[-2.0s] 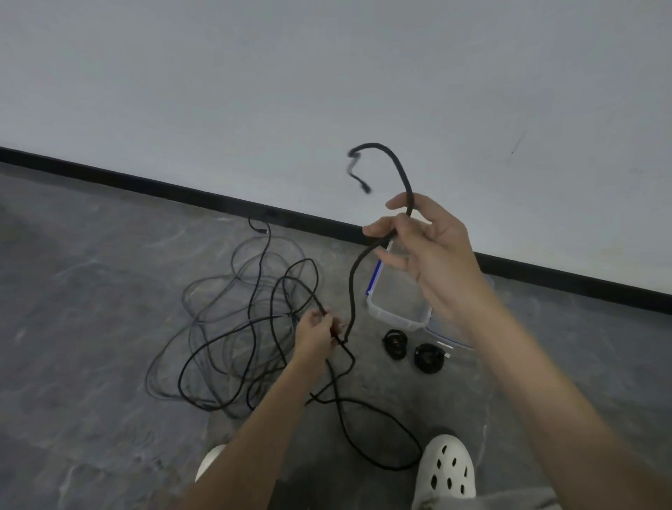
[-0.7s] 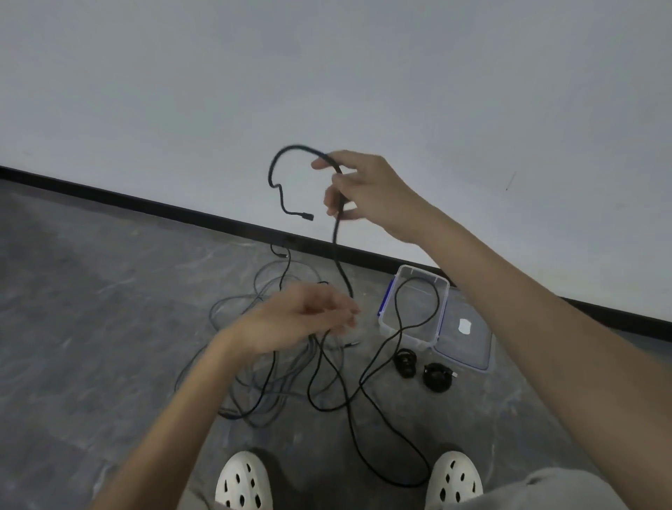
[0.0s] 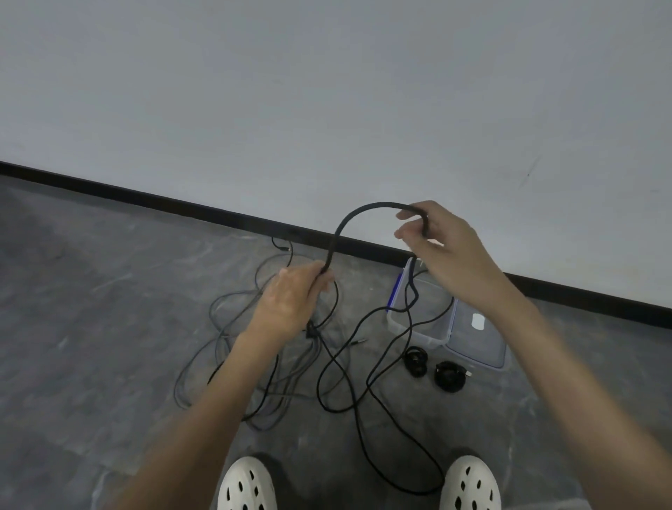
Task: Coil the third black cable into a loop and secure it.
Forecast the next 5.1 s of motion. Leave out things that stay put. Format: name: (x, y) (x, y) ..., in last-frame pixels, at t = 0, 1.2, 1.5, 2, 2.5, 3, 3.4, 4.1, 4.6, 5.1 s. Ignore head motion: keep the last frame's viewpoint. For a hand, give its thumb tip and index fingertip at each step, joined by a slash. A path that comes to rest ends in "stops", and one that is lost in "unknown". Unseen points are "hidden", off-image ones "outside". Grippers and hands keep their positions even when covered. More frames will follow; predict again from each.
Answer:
long black cable: (383, 205) (422, 242) (404, 247) (345, 290) (368, 298) (392, 302) (390, 314) (370, 283) (311, 241) (302, 233)
left hand: (328, 269)/(325, 281) (414, 269)/(423, 293) (430, 258)/(458, 249) (324, 210)/(335, 188) (388, 282)/(402, 296) (407, 277)/(441, 295) (421, 286)/(434, 301) (382, 249)/(397, 249) (311, 210)/(316, 192) (325, 243)/(340, 235)
right hand: (407, 229)/(393, 220) (459, 233)/(451, 226) (427, 268)/(418, 282) (362, 316)/(360, 326) (388, 274)/(380, 281) (407, 251)/(402, 250) (394, 255)/(384, 258) (367, 289)/(358, 296) (340, 335)/(331, 338) (357, 304)/(346, 315)

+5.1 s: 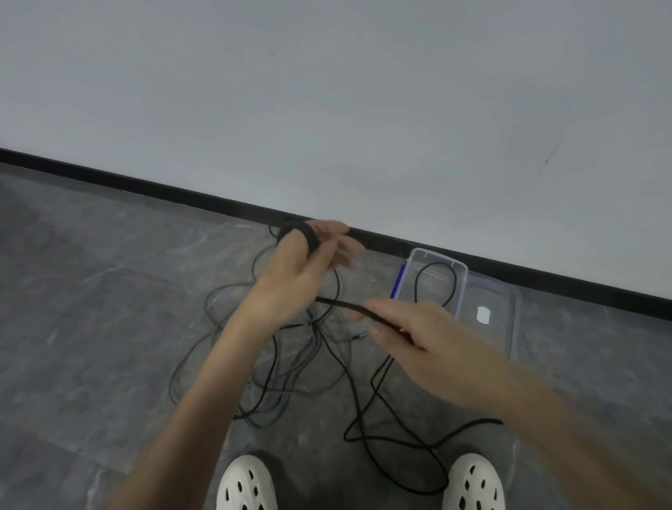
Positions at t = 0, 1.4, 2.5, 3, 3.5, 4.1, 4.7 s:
long black cable: (301, 233) (371, 287) (342, 249) (387, 316) (378, 312) (404, 331) (405, 324)
left hand: (328, 243)/(345, 234) (386, 242)/(431, 246) (370, 254)/(387, 276) (412, 278)/(415, 329) (400, 290)/(419, 303) (435, 282)/(461, 324) (441, 292)/(450, 334)
right hand: (365, 318)/(352, 328) (372, 296)/(370, 309) (366, 325)/(358, 336) (404, 294)/(419, 289) (408, 305)/(401, 301) (426, 278)/(429, 271) (407, 274)/(390, 274)

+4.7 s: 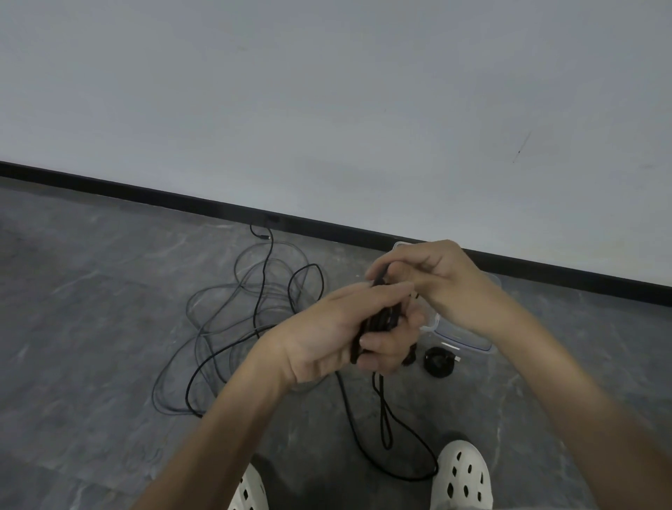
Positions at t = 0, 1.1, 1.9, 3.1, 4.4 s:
long black cable: (380, 319) (288, 253) (280, 226) (394, 343) (326, 275)
left hand: (414, 285)/(423, 326) (270, 194)/(296, 214) (305, 196)/(339, 230) (443, 308)/(429, 359) (331, 213)/(347, 234)
right hand: (382, 268)/(364, 269) (323, 341)/(311, 331) (374, 344)/(358, 341) (404, 264)/(399, 259) (347, 317)/(358, 327)

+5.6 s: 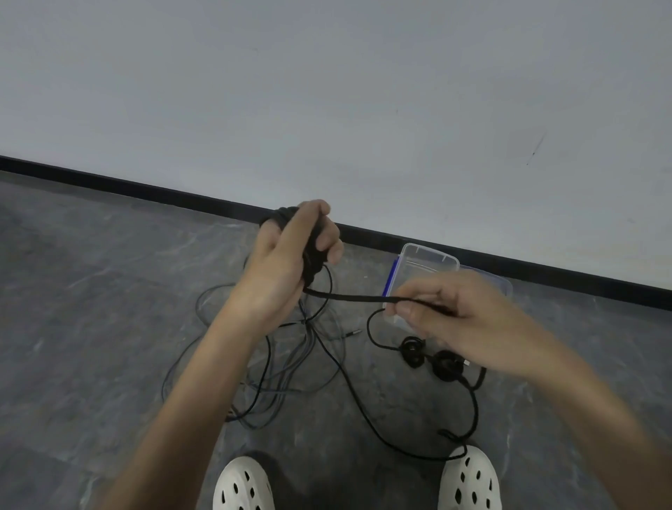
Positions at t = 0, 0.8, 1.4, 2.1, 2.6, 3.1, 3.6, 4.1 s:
long black cable: (311, 256) (402, 347) (396, 345) (404, 310) (399, 296) (414, 292) (377, 295) (350, 261)
left hand: (315, 204)/(327, 219) (453, 311)/(441, 369) (428, 309)/(426, 361) (456, 336)/(432, 357) (428, 301)/(428, 331) (408, 257)/(417, 313) (402, 259)/(414, 279) (351, 221)/(366, 234)
right hand: (395, 304)/(382, 315) (402, 278)/(398, 278) (390, 279)/(373, 299) (405, 265)/(393, 295) (404, 252)/(397, 284) (404, 245)/(396, 275) (395, 267)/(383, 285) (352, 322)/(350, 318)

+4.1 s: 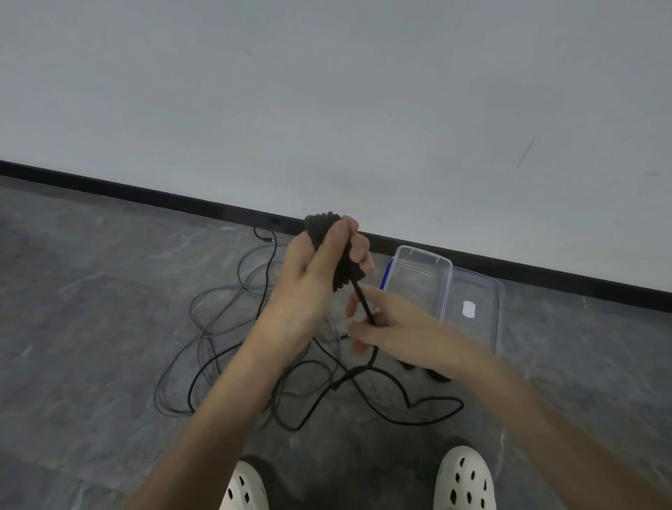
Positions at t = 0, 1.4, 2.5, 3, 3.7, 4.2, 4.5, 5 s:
long black cable: (344, 263) (366, 295) (348, 257) (318, 222) (318, 248) (354, 278) (338, 272) (311, 255)
left hand: (345, 224)/(361, 236) (382, 262)/(378, 310) (369, 242)/(366, 278) (301, 202)/(310, 238) (324, 214)/(336, 250) (373, 240)/(383, 268) (349, 226)/(361, 243) (306, 204)/(321, 219)
right hand: (347, 324)/(345, 319) (383, 290)/(370, 301) (416, 269)/(400, 271) (472, 304)/(464, 313) (420, 240)/(397, 253) (376, 282)/(370, 306) (353, 314)/(336, 316) (341, 342)/(327, 340)

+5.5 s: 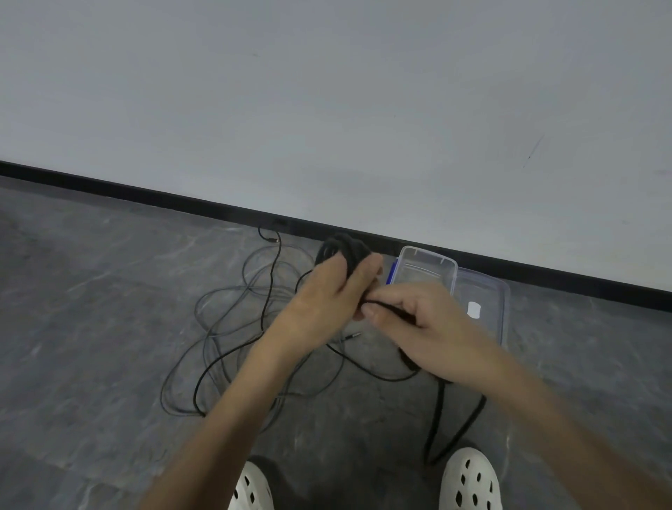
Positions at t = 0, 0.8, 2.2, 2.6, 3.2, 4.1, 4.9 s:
long black cable: (344, 252) (370, 282) (360, 273) (337, 271) (307, 255) (372, 309) (387, 320)
left hand: (372, 253)/(373, 284) (402, 287)/(378, 319) (370, 231)/(369, 277) (339, 214)/(354, 235) (290, 201)/(301, 220) (390, 250)/(394, 312) (423, 285)/(413, 314)
right hand: (364, 306)/(354, 320) (399, 293)/(408, 275) (414, 251)/(406, 268) (359, 290)/(356, 317) (338, 340)/(325, 334) (389, 308)/(380, 318) (416, 265)/(398, 269)

